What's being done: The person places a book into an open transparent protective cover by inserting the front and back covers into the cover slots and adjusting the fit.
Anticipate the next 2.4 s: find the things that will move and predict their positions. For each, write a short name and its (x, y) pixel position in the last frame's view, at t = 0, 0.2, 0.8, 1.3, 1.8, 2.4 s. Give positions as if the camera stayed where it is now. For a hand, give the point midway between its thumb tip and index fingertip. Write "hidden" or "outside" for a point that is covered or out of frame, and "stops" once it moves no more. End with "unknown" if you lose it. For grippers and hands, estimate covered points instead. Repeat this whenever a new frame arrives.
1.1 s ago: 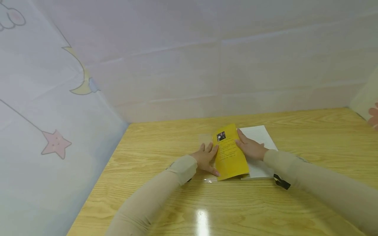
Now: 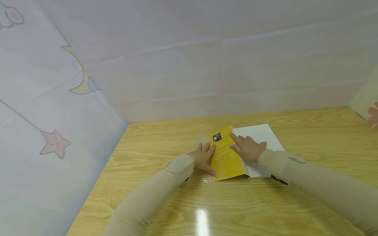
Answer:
right hand: (234, 140) (234, 140) (232, 142) (235, 147) (237, 151) (241, 154)

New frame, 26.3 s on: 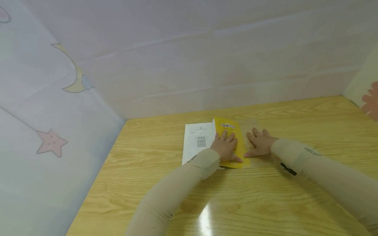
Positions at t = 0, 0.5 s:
left hand: (245, 150) (235, 141)

